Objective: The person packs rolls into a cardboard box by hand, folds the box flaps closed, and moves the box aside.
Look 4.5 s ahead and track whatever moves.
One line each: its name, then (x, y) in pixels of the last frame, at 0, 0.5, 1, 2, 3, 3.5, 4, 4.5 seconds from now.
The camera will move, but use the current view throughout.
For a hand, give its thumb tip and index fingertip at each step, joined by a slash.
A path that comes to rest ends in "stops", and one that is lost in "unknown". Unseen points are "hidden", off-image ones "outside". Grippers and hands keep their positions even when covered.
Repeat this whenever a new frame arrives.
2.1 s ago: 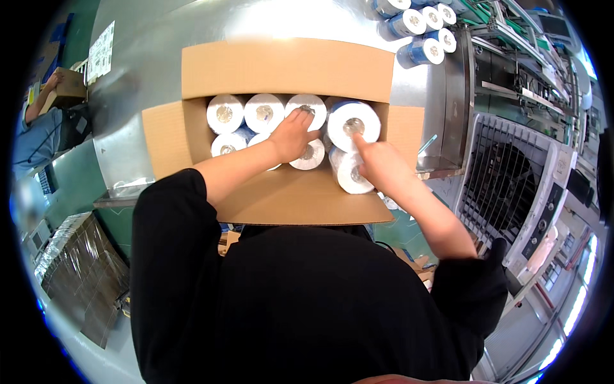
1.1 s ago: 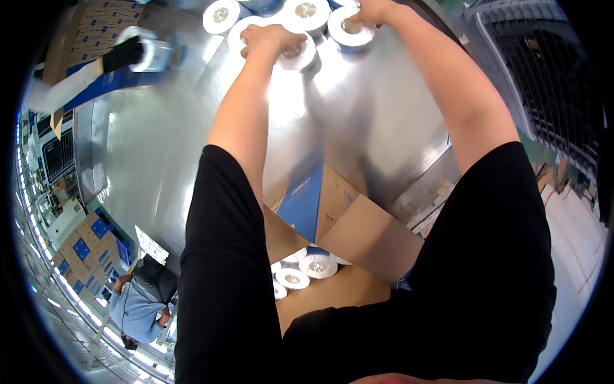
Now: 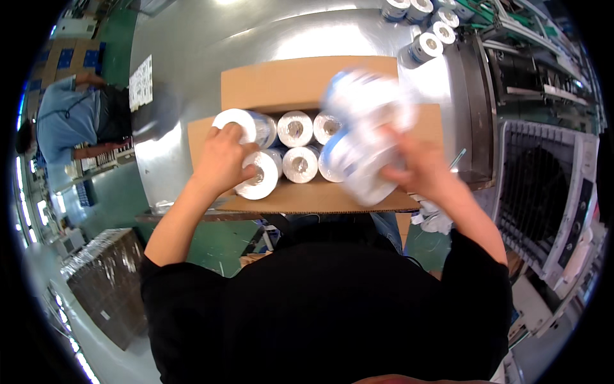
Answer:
cardboard box with blue print: (312, 139) (312, 139) (312, 139) (312, 139) (312, 139) (320, 113) (316, 110) (313, 129)
pair of wrapped paper rolls: (366, 134) (290, 153) (298, 153) (298, 153) (298, 153) (298, 153) (298, 153) hidden
pair of wrapped paper rolls: (432, 42) (432, 42) (435, 47) (403, 126) (381, 148) (385, 130) hidden hidden
pair of wrapped paper rolls: hidden hidden hidden (390, 6) (337, 150) (336, 140) stops
left hand: (249, 167)/(253, 147) (247, 124)/(247, 95) (249, 127)/(247, 99) (401, 11)/(380, 4) (339, 158)/(346, 145) (225, 151)/(195, 135) (261, 119)/(253, 109) (312, 102)/(303, 92)
right hand: (391, 165)/(390, 122) (313, 137)/(311, 115) (426, 57)/(443, 47) (399, 143)/(405, 126) (384, 163)/(381, 135) (434, 129)/(453, 125) (367, 111)/(373, 106) (372, 144)/(378, 133)

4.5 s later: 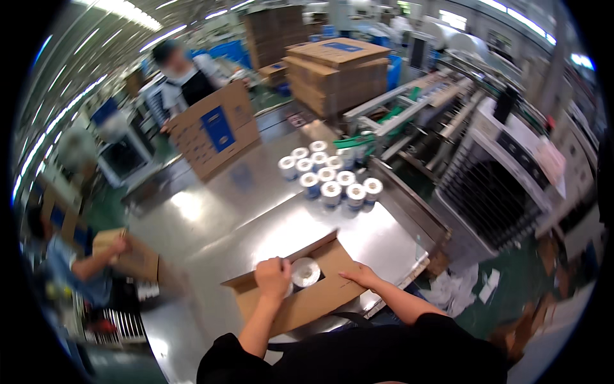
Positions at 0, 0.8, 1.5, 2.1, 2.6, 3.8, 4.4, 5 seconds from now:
cardboard box with blue print: (296, 286) (169, 291) hidden hidden hidden (151, 299) hidden hidden
cardboard box with blue print: hidden hidden outside outside outside (295, 278) (313, 293) (332, 292)
left hand: (285, 265)/(277, 261) (177, 278)/(159, 266) (411, 348)/(422, 344) (398, 356)/(405, 351) (429, 371)/(421, 362) (206, 280)/(193, 267) (207, 274)/(203, 269) (300, 286)/(293, 277)
right hand: (337, 273)/(340, 268) (446, 292)/(452, 284) unknown

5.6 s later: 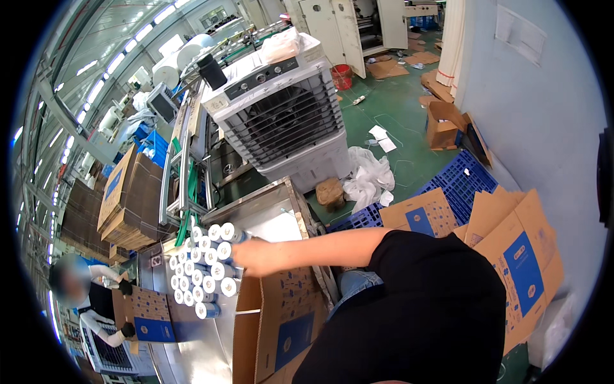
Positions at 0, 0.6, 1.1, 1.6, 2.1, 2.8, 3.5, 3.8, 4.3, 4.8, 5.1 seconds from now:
cardboard box with blue print: (276, 322) (261, 343) (275, 343) (277, 341) (274, 347) (288, 351) (268, 298) (287, 305) (285, 301) (288, 300) (300, 325)
left hand: outside outside (275, 373)/(273, 373) (313, 382)/(313, 370) outside (277, 360)/(262, 357) (291, 365)/(291, 362) (277, 368)/(274, 368) (275, 370)/(279, 372) (293, 360)/(292, 355) (259, 368)/(258, 369)
right hand: (247, 272)/(248, 266) (245, 284)/(254, 270) (276, 324)/(282, 308) (267, 321)/(282, 301) (257, 321)/(245, 312) (285, 341)/(286, 322) (270, 366)/(254, 358) (286, 368)/(288, 361) (265, 226)/(262, 218) (286, 255)/(282, 254) (298, 279)/(294, 273)

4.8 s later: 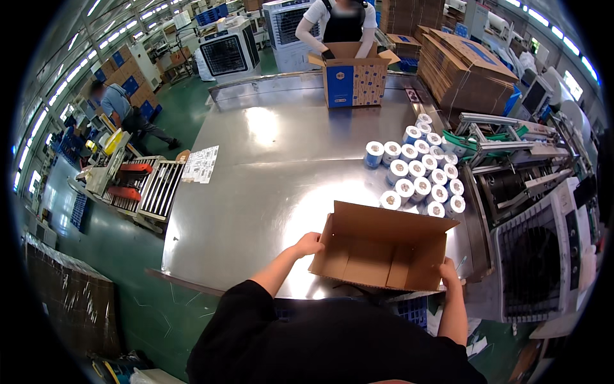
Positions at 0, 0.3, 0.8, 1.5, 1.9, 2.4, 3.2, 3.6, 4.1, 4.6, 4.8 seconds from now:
cardboard box with blue print: (382, 250) (354, 257) (358, 252) (338, 278) (354, 275) (358, 269) stops
pair of wrapped paper rolls: (396, 196) (396, 196) (396, 196) (396, 196) (396, 196) (395, 198) (317, 255) (312, 256) (335, 249) stops
pair of wrapped paper rolls: hidden hidden hidden (438, 202) (438, 202) (431, 212) (388, 251) (337, 263) (360, 252) stops
pair of wrapped paper rolls: hidden hidden hidden hidden hidden hidden hidden hidden (397, 158) (392, 168) (384, 172)
pair of wrapped paper rolls: hidden hidden hidden hidden hidden hidden hidden hidden (422, 178) (419, 193) (413, 191)
left hand: (322, 247)/(325, 245) (324, 215)/(319, 209) (311, 202)/(302, 214) (346, 220)/(340, 229) (381, 207)/(395, 200) (390, 204)/(394, 201) (322, 264)/(324, 259) (313, 267)/(315, 262) (374, 168)/(375, 164) (384, 173)/(392, 171) (380, 174)/(382, 168)
right hand: (433, 266)/(432, 259) (409, 275)/(412, 268) (412, 213)/(415, 218) (393, 245)/(397, 241) (410, 222)/(410, 221) (432, 220)/(433, 204) (414, 265)/(399, 243) (342, 270)/(340, 250) (363, 261)/(358, 260) (415, 201)/(426, 189) (408, 196)/(416, 188)

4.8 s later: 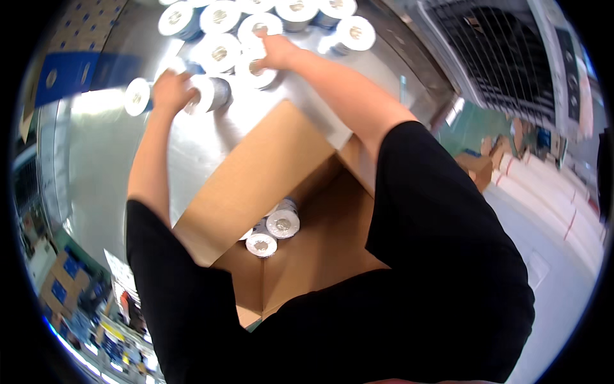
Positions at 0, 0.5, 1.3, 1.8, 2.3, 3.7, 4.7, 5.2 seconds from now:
pair of wrapped paper rolls: (192, 86) (237, 286) (272, 213) (285, 189) (289, 206) hidden hidden hidden
pair of wrapped paper rolls: (259, 50) (268, 57) (272, 323) (310, 171) (310, 196) stops
pair of wrapped paper rolls: hidden hidden hidden hidden (217, 52) (243, 258) (238, 263) (235, 265)
pair of wrapped paper rolls: hidden hidden hidden (350, 38) (352, 28) (296, 258) (261, 247) (261, 247)
pair of wrapped paper rolls: hidden hidden hidden hidden hidden hidden (263, 40) (175, 116)
pair of wrapped paper rolls: hidden hidden hidden hidden hidden (293, 78) (314, 4) (345, 88)
left hand: (192, 91)/(188, 77) (207, 277)/(208, 257) (295, 188)/(290, 176) (297, 204)/(292, 183) (205, 83)/(219, 64) (251, 262)/(248, 254) (260, 53)/(268, 47) (139, 156)/(130, 134)
right hand: (257, 68)/(260, 40) (274, 69)/(268, 43) (335, 309)/(294, 327) (326, 182)/(325, 178) (356, 49)/(352, 32) (322, 256)/(286, 236) (310, 27)/outside (344, 102)/(339, 72)

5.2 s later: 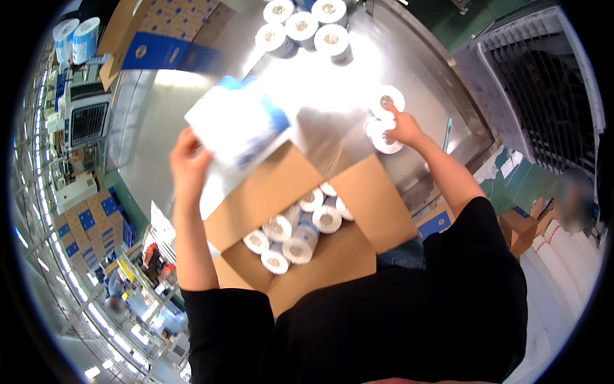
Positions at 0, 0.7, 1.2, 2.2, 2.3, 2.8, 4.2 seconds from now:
pair of wrapped paper rolls: (238, 123) (306, 225) (309, 220) (309, 227) stops
pair of wrapped paper rolls: (387, 119) (314, 253) (334, 227) (335, 212) stops
pair of wrapped paper rolls: hidden hidden hidden (279, 49) (278, 51) (202, 142) (244, 266)
pair of wrapped paper rolls: hidden (312, 125) (312, 125) (341, 89) (341, 93) (359, 77) (278, 260)
left hand: (207, 145)/(202, 127) (315, 223)/(315, 206) (314, 233)/(314, 220) (292, 46)/(271, 46) (295, 45)/(273, 47) (185, 164)/(190, 151) (291, 270)/(290, 254)
right hand: (388, 131)/(388, 103) (344, 260)/(326, 248) (344, 232)/(334, 216) (346, 104)/(348, 77) (346, 107)/(348, 80) (363, 89)/(369, 62) (342, 51)/(355, 15)

